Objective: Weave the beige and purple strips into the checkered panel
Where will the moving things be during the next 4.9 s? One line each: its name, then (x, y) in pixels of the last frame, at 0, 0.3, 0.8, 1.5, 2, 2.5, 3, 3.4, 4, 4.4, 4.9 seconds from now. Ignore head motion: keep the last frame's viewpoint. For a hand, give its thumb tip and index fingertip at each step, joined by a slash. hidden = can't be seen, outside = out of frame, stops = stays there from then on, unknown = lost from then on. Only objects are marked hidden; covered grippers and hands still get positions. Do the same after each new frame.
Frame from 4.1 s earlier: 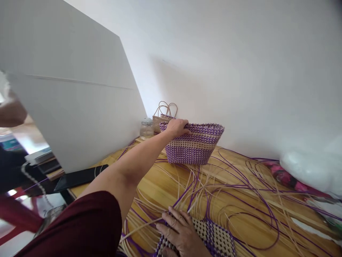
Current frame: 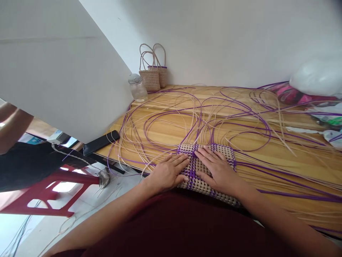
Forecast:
long beige strip: hidden hidden hidden (202, 135) (204, 135) (205, 135) (198, 132) (200, 131) (222, 129) (206, 147) (204, 147)
left hand: (188, 179)/(191, 160) (194, 177)/(195, 156) (197, 170)/(195, 150) (188, 145)/(185, 140) (194, 135)/(193, 141) (199, 137)/(197, 139) stops
right hand: (199, 171)/(196, 153) (200, 172)/(199, 150) (199, 163)/(200, 148) (202, 149)/(200, 139) (200, 143)/(198, 139) (201, 143)/(200, 142) (199, 131)/(191, 133) (198, 131)/(191, 134) (217, 134)/(224, 134) (197, 131)/(193, 133) (197, 131)/(194, 133)

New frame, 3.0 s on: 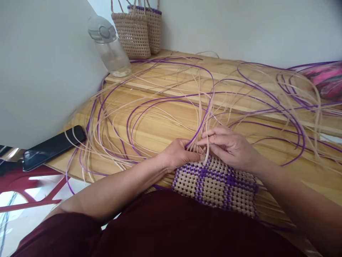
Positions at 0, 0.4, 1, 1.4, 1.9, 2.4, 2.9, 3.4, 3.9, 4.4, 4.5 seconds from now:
long beige strip: (208, 144) (210, 143) (242, 137) (219, 174) (217, 174) (213, 173) (211, 168) (209, 164) (211, 168) (218, 169) (218, 168)
left hand: (211, 160)/(204, 156) (212, 159)/(204, 156) (210, 158)/(204, 156) (211, 158)/(203, 156) (212, 159)/(203, 156) (212, 159)/(205, 156) (208, 152)/(202, 156) (210, 151)/(204, 153) (214, 156)/(205, 155) stops
right hand: (211, 144)/(198, 145) (208, 144)/(197, 147) (233, 144)/(244, 147) (207, 143)/(200, 146) (207, 144)/(203, 147) (213, 154)/(214, 158) (214, 157)/(212, 157) (212, 157)/(214, 160) (214, 162)/(215, 165) (227, 178)/(220, 171) (227, 171)/(217, 165)

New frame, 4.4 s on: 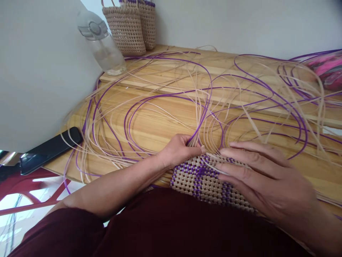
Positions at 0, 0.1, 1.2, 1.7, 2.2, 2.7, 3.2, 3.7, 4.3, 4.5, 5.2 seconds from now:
beige and purple checkered woven panel: (213, 183) (213, 183) (210, 168) (197, 158) (202, 167) (214, 184) (214, 184) (213, 185) (211, 188) stops
long beige strip: (216, 167) (216, 166) (277, 46) (297, 6) hidden hidden hidden hidden hidden hidden hidden
long beige strip: hidden hidden hidden hidden hidden hidden hidden hidden hidden (191, 136) (180, 137)
left hand: (211, 153)/(201, 152) (210, 153)/(202, 153) (212, 154)/(202, 151) (209, 155)/(201, 150) (209, 154)/(202, 148) (210, 154)/(201, 151) (211, 157)/(202, 152) (213, 157)/(201, 153) (208, 158)/(202, 152) (205, 156)/(202, 151) unknown
right hand: (225, 176)/(218, 169) (225, 169)/(215, 163) unknown

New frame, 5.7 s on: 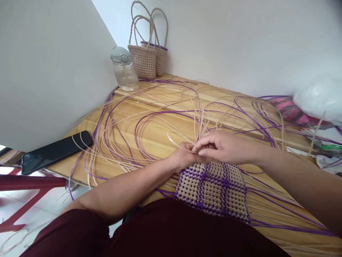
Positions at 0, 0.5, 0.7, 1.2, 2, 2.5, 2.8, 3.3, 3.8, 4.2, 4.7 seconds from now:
beige and purple checkered woven panel: (212, 189) (212, 190) (211, 189) (212, 189) (212, 189) (211, 188) (211, 188) (214, 183) (217, 183) (214, 183) (213, 183)
long beige strip: (179, 145) (182, 145) (209, 88) (188, 137) (183, 139) (198, 131) (200, 130) (189, 130) (194, 131) (206, 159) (207, 161)
right hand: (200, 153)/(193, 154) (199, 151)/(202, 157) (200, 88)/(191, 105) (196, 134)/(197, 137) (196, 147)/(199, 149) (196, 97)/(207, 99) (203, 151)/(202, 154) (200, 151)/(201, 155) (201, 148)/(197, 152) (209, 176)/(212, 171) (211, 169)/(211, 167)

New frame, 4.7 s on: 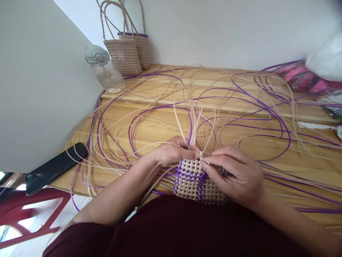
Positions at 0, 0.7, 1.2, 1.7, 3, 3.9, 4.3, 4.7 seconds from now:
beige and purple checkered woven panel: (210, 181) (209, 180) (209, 179) (214, 184) (215, 184) (216, 185) (215, 185) (213, 185)
long beige strip: (202, 157) (205, 167) (204, 168) (206, 168) (197, 143) (250, 126) hidden hidden
long beige strip: hidden hidden hidden hidden hidden hidden (199, 137) (197, 145)
left hand: (203, 156)/(204, 158) (204, 156)/(201, 160) (207, 155)/(201, 158) (207, 157)/(201, 158) (195, 167)/(196, 160) (197, 161)/(193, 157) stops
right hand: (208, 164)/(207, 163) (211, 178)/(213, 180) (208, 177)/(211, 181) (208, 163)/(211, 170) (200, 143)/(198, 145) (254, 118)/(247, 123) (199, 144)/(198, 146) (202, 140)/(197, 138)

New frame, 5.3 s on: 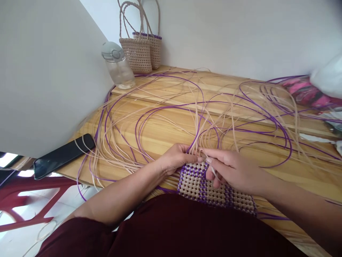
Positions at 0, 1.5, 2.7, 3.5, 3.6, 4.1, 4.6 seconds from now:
long beige strip: (213, 169) (204, 173) (203, 173) (203, 169) (204, 167) (202, 168) (213, 156)
left hand: (207, 162)/(203, 158) (209, 161)/(201, 159) (209, 160)/(201, 158) (205, 151)/(201, 156) (205, 152)/(201, 156) (208, 152)/(201, 157) (209, 154)/(202, 156)
right hand: (208, 158)/(198, 161) (200, 148)/(195, 147) (206, 149)/(208, 152) (203, 154)/(210, 159) (204, 154)/(211, 160) (208, 155)/(214, 163) (220, 171)/(210, 165)

